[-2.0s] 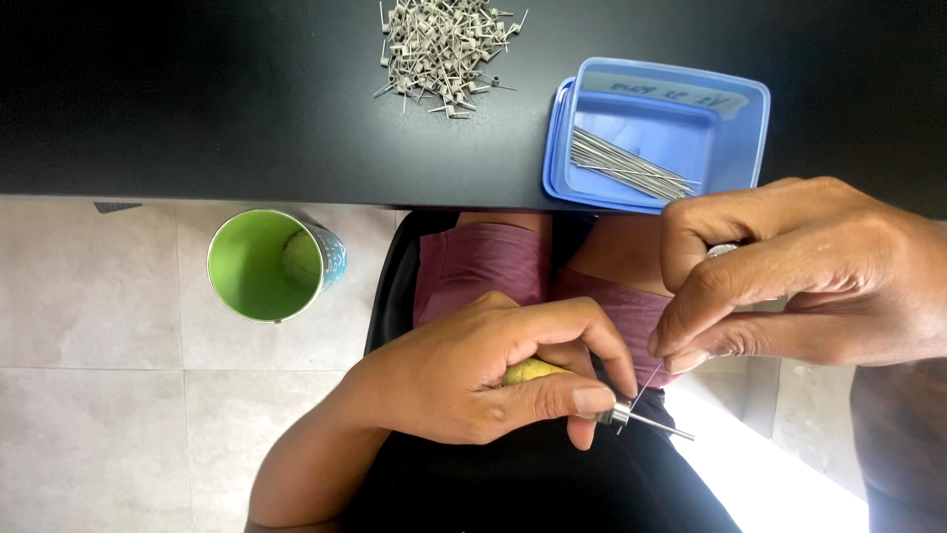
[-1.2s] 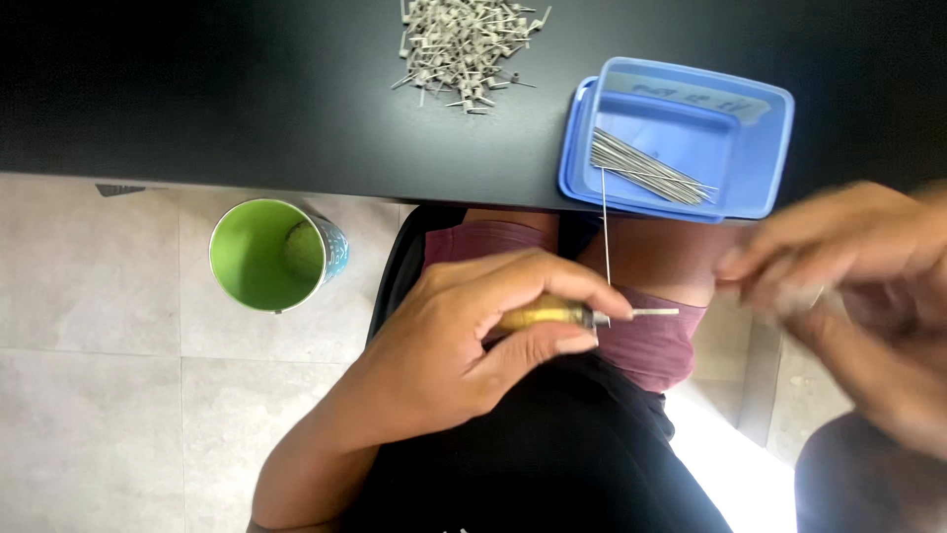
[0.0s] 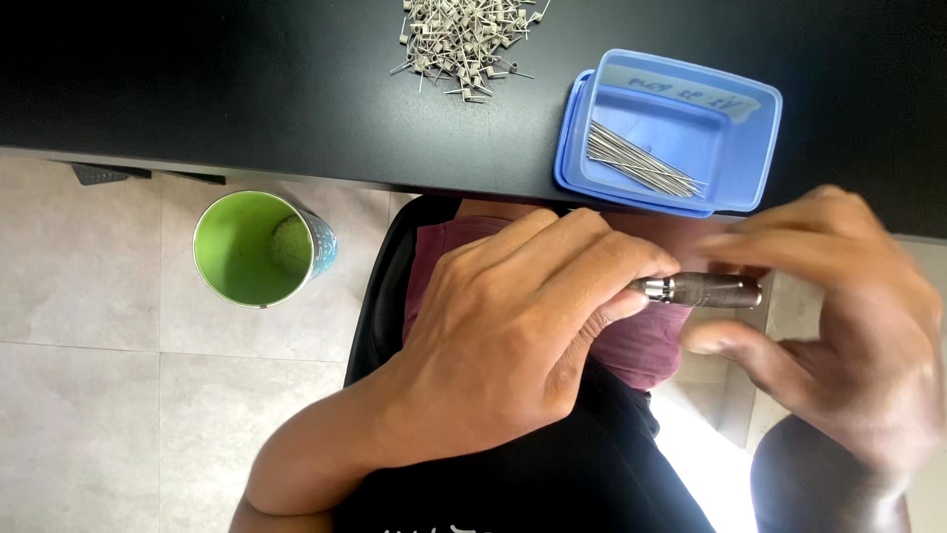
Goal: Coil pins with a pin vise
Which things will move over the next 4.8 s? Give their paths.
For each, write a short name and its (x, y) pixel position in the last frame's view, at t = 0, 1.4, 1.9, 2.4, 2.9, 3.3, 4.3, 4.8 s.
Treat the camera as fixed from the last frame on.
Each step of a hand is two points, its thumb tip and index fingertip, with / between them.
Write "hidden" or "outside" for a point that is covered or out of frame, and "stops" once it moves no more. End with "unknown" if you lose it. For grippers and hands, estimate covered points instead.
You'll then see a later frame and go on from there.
yellow-handled pin vise: (636, 287) (596, 263) (597, 263) (608, 258) (361, 107) (473, 248) (586, 354) (640, 394)
left hand: (626, 272)/(655, 274) (604, 251)/(680, 249) (603, 253)/(679, 246) (661, 292)/(602, 233) (373, 39)/(315, 85) (491, 219)/(461, 218) (629, 375)/(636, 361) (637, 405)/(678, 400)
right hand: (684, 354)/(711, 244) (697, 335)/(722, 235) (716, 333)/(733, 226) (713, 307)/(699, 274) (691, 162)/(684, 150) (668, 173)/(684, 171) (666, 362)/(663, 368) (671, 373)/(677, 378)

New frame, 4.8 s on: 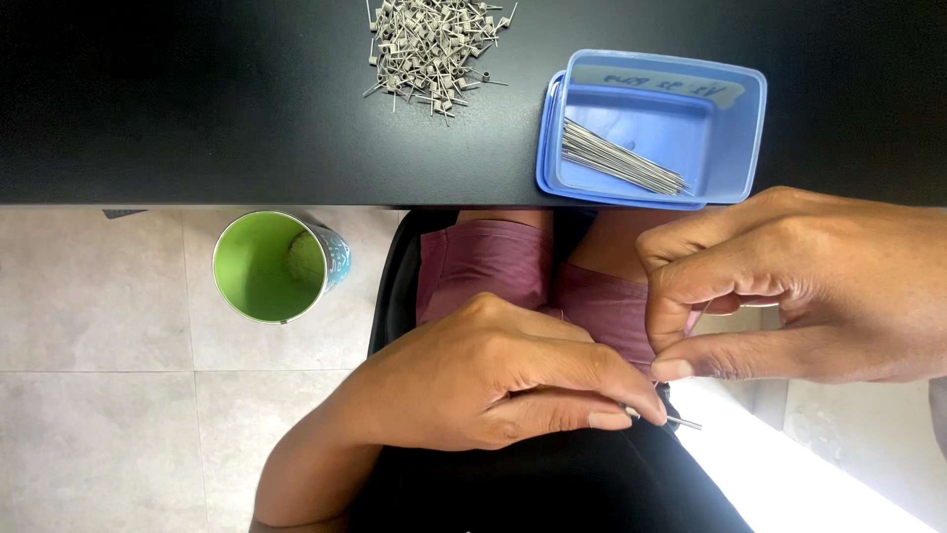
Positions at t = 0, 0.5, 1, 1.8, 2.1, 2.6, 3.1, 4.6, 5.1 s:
yellow-handled pin vise: (624, 409) (544, 300) (562, 304) (623, 295) (612, 286) (616, 288) (616, 284) (508, 254) (374, 213)
dark cylindrical coiling tool: hidden (757, 253) (730, 293) (707, 281) (714, 276) (718, 275) (718, 274) (726, 251) (746, 181)
thin metal pin: (679, 338) (593, 220) (607, 227) hidden hidden (662, 248) hidden (572, 252) hidden
left hand: (621, 421)/(664, 413) (574, 311)/(604, 292) (596, 322)/(623, 289) (622, 288)/(639, 275) (605, 277)/(629, 281) (620, 279)/(629, 270) (620, 275)/(632, 266) (533, 212)/(497, 230) (373, 156)/(339, 184)
right hand: (664, 380)/(672, 383) (762, 283)/(747, 257) (707, 318)/(777, 278) (742, 300)/(730, 286) (704, 292)/(760, 252) (709, 297)/(747, 241) (724, 305)/(737, 255) (721, 287)/(756, 242) (643, 180)/(682, 143)

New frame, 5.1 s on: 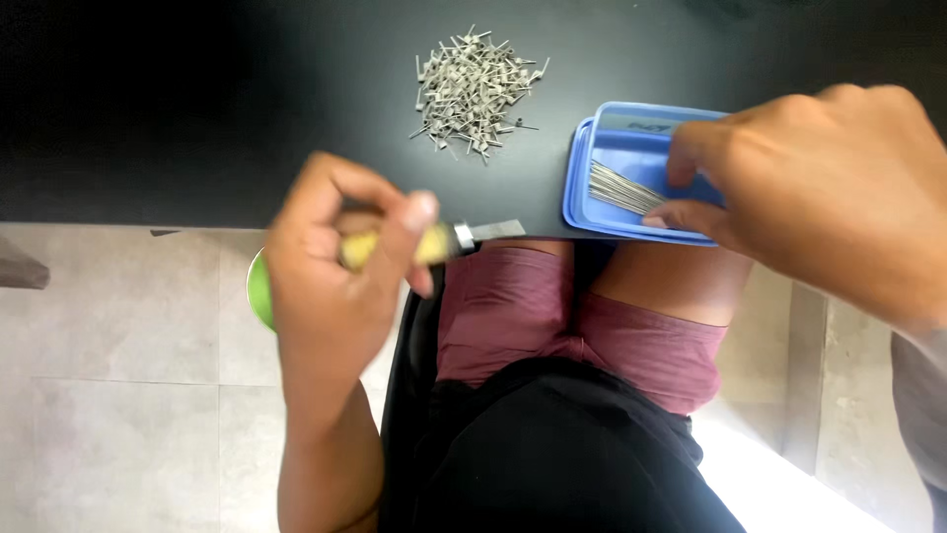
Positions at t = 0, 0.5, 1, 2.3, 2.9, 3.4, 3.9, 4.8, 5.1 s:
yellow-handled pin vise: (423, 244) (567, 347) (578, 390) (571, 341) (595, 353) (609, 357) (615, 349) (597, 314) (604, 318)
dark cylindrical coiling tool: (763, 224) (782, 158) hidden (747, 337) (713, 349) (730, 355) (729, 344) (724, 322) (729, 328)
thin metal pin: hidden (653, 187) (677, 416) (616, 275) (641, 282) (651, 293) (657, 289) (675, 347) (681, 366)
left hand: (426, 195)/(394, 218) (582, 340)/(591, 337) (625, 411)/(643, 402) (603, 363)/(627, 334) (621, 374)/(649, 326) (642, 380)/(668, 334) (646, 370)/(670, 324) (605, 300)/(677, 296) (637, 307)/(683, 311)
right hand: (665, 217)/(703, 185) (689, 206)/(706, 198) (713, 390)/(706, 381) (736, 370)/(778, 311) (736, 371)/(752, 348) (759, 359)/(775, 351) (733, 354)/(748, 331) (710, 375)/(727, 271) (773, 346)/(755, 353)

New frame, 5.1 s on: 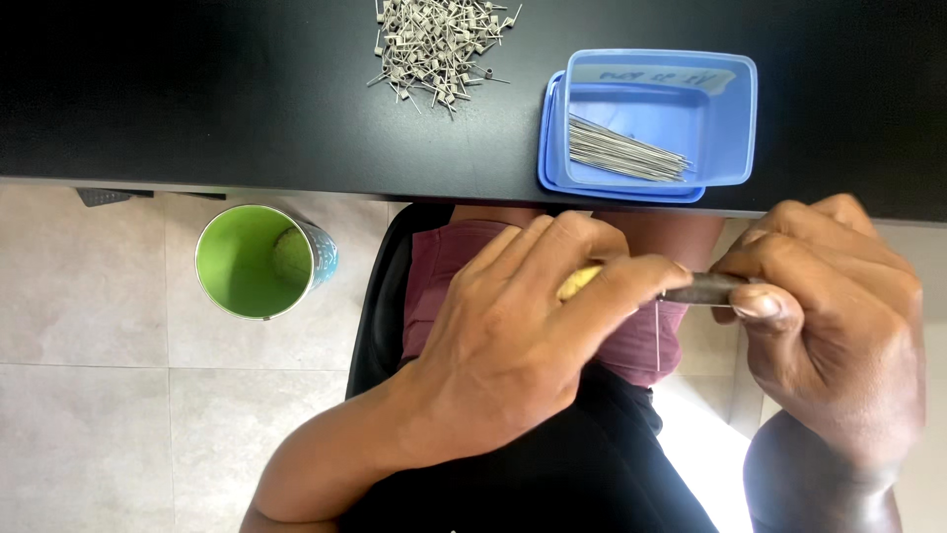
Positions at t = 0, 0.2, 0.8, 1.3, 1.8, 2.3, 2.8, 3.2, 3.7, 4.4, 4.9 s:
yellow-handled pin vise: (583, 278) (637, 288) (635, 288) (623, 283) (529, 243) (399, 191) (549, 320) (557, 339) (565, 367) (599, 326) (555, 308)
dark cylindrical coiling tool: (706, 290) (706, 285) (709, 285) (709, 280) (744, 240) (762, 235) (786, 229) (810, 223) (811, 206) (812, 188) (723, 304)
thin metal pin: (658, 329) (661, 287) (662, 288) (665, 290) (593, 246) hidden hidden hidden hidden hidden hidden
thin metal pin: hidden hidden hidden hidden hidden hidden hidden (667, 324) (653, 356) (630, 249) (605, 232)
left hand: (617, 267)/(665, 269) (622, 277)/(663, 257) (617, 275)/(654, 265) (634, 274)/(643, 269) (567, 210)/(502, 219) (404, 131)/(357, 163) (573, 313)/(566, 308) (588, 358)/(603, 342) (607, 392)/(615, 374) (599, 344)/(627, 321) (589, 322)/(614, 303)
right hand: (753, 304)/(728, 317) (701, 299)/(763, 275) (737, 299)/(718, 280) (690, 312)/(704, 265) (742, 267)/(775, 239) (651, 175)/(682, 137) (670, 170)/(693, 163) (696, 314)/(701, 309) (662, 352)/(661, 370) (707, 260)/(723, 196) (713, 340)/(735, 296)

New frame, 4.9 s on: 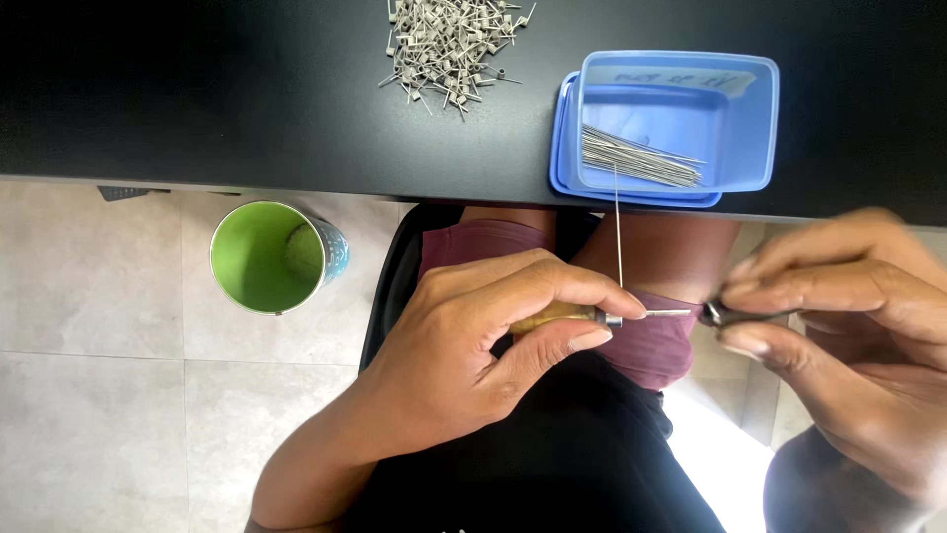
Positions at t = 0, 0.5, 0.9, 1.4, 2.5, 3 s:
yellow-handled pin vise: (565, 314) (583, 317) (617, 323) (644, 304) (589, 276) (592, 276)
dark cylindrical coiling tool: (740, 311) (701, 319) (715, 316) (725, 300) (715, 291) (716, 293)
thin metal pin: (618, 237) (630, 245) (652, 383) hidden (667, 292) (666, 310)
left hand: (601, 329)/(626, 309) (615, 341)/(642, 292) (641, 335)/(657, 294) (633, 287)/(677, 275) (595, 276)/(671, 264) (595, 278)/(676, 264)
right hand: (728, 347)/(753, 303) (678, 358)/(730, 314) (727, 348)/(745, 298) (739, 326)/(729, 299) (698, 347)/(723, 233) (718, 353)/(724, 233)

